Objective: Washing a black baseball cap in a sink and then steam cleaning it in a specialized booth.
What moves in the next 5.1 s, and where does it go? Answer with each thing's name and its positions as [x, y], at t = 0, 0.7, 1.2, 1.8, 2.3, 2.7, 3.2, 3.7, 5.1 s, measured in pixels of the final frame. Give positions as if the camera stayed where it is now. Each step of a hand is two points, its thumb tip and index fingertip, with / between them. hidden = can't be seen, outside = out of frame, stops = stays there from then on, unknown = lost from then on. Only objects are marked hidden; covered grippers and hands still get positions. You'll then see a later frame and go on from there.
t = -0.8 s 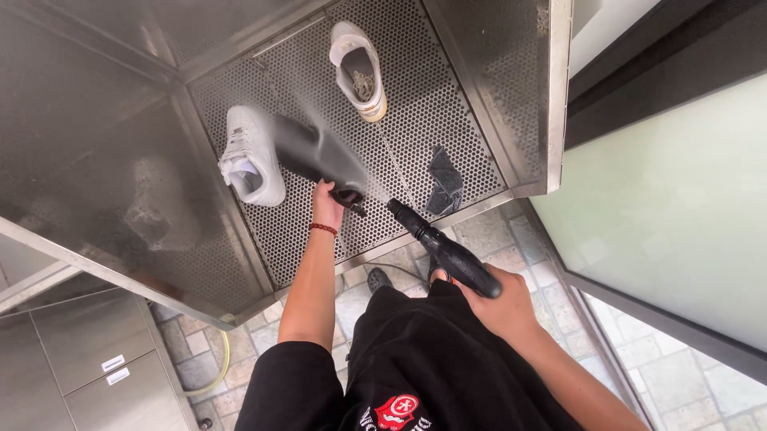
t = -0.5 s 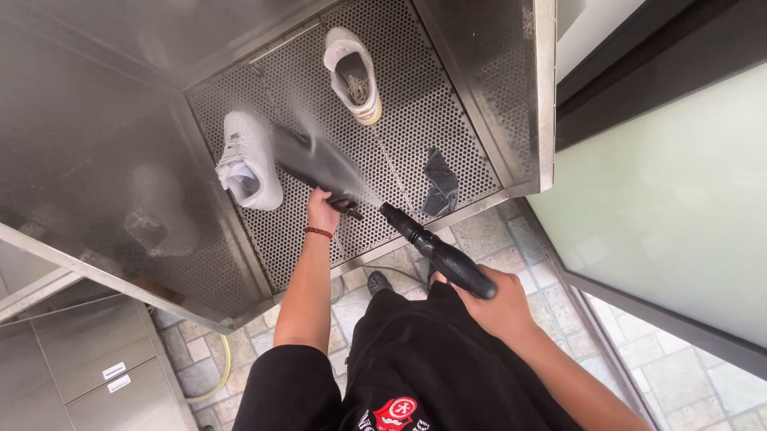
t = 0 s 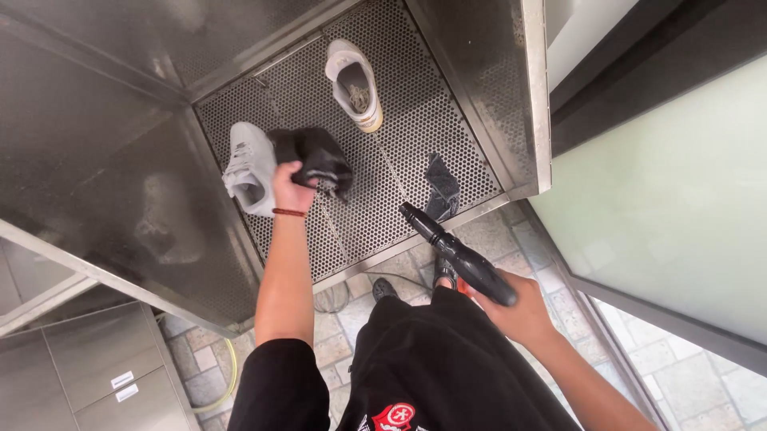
black baseball cap: [312, 159] [345, 176] [347, 183] [351, 184] [346, 181] [338, 180] [320, 181] [304, 156] [313, 148]
black spray gun: [459, 255] [437, 266] [445, 260] [443, 279] [461, 275] [445, 259] [451, 277] [463, 263] [434, 265]
left hand: [302, 164]/[300, 156] [339, 207]/[346, 188] [352, 215]/[362, 196] [342, 197]/[358, 188] [328, 176]/[335, 165] [283, 170]/[320, 153] [281, 169]/[309, 154] [230, 179]/[278, 132] [262, 182]/[295, 153]
right hand: [472, 292]/[479, 279] [476, 300]/[484, 291] [483, 299]/[493, 291] [481, 316]/[493, 299] [486, 313]/[495, 302] [471, 290]/[485, 288] [489, 312]/[493, 300] [482, 300]/[490, 286] [477, 299]/[485, 288]

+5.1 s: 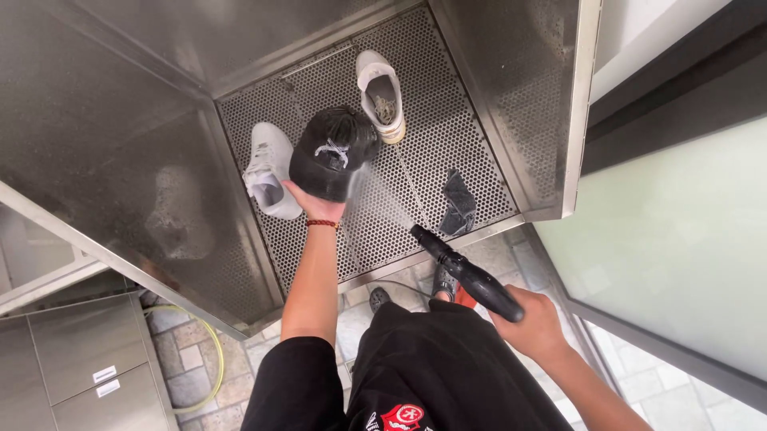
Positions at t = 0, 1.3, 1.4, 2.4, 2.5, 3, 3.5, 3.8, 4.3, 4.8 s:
black baseball cap: [332, 151] [326, 161] [298, 149] [290, 130] [298, 137] [322, 161] [316, 151] [355, 205] [355, 168] [371, 162]
black spray gun: [467, 273] [491, 261] [482, 242] [322, 106] [317, 98] stops
left hand: [279, 180]/[312, 154] [273, 171]/[303, 146] [249, 165]/[268, 131] [253, 162]/[265, 128] [260, 166]/[272, 132] [270, 164]/[288, 146] [268, 149]/[295, 143] [326, 207]/[342, 208] [352, 178]/[365, 175] [352, 122]/[379, 101]
right hand: [491, 311]/[500, 301] [477, 291]/[494, 279] [464, 271]/[481, 261] [343, 133]/[367, 100] [348, 133]/[362, 125] [353, 113]/[330, 117] [352, 92]/[341, 97] [377, 157]/[367, 159] [365, 222]/[372, 200] [416, 224]/[406, 206]

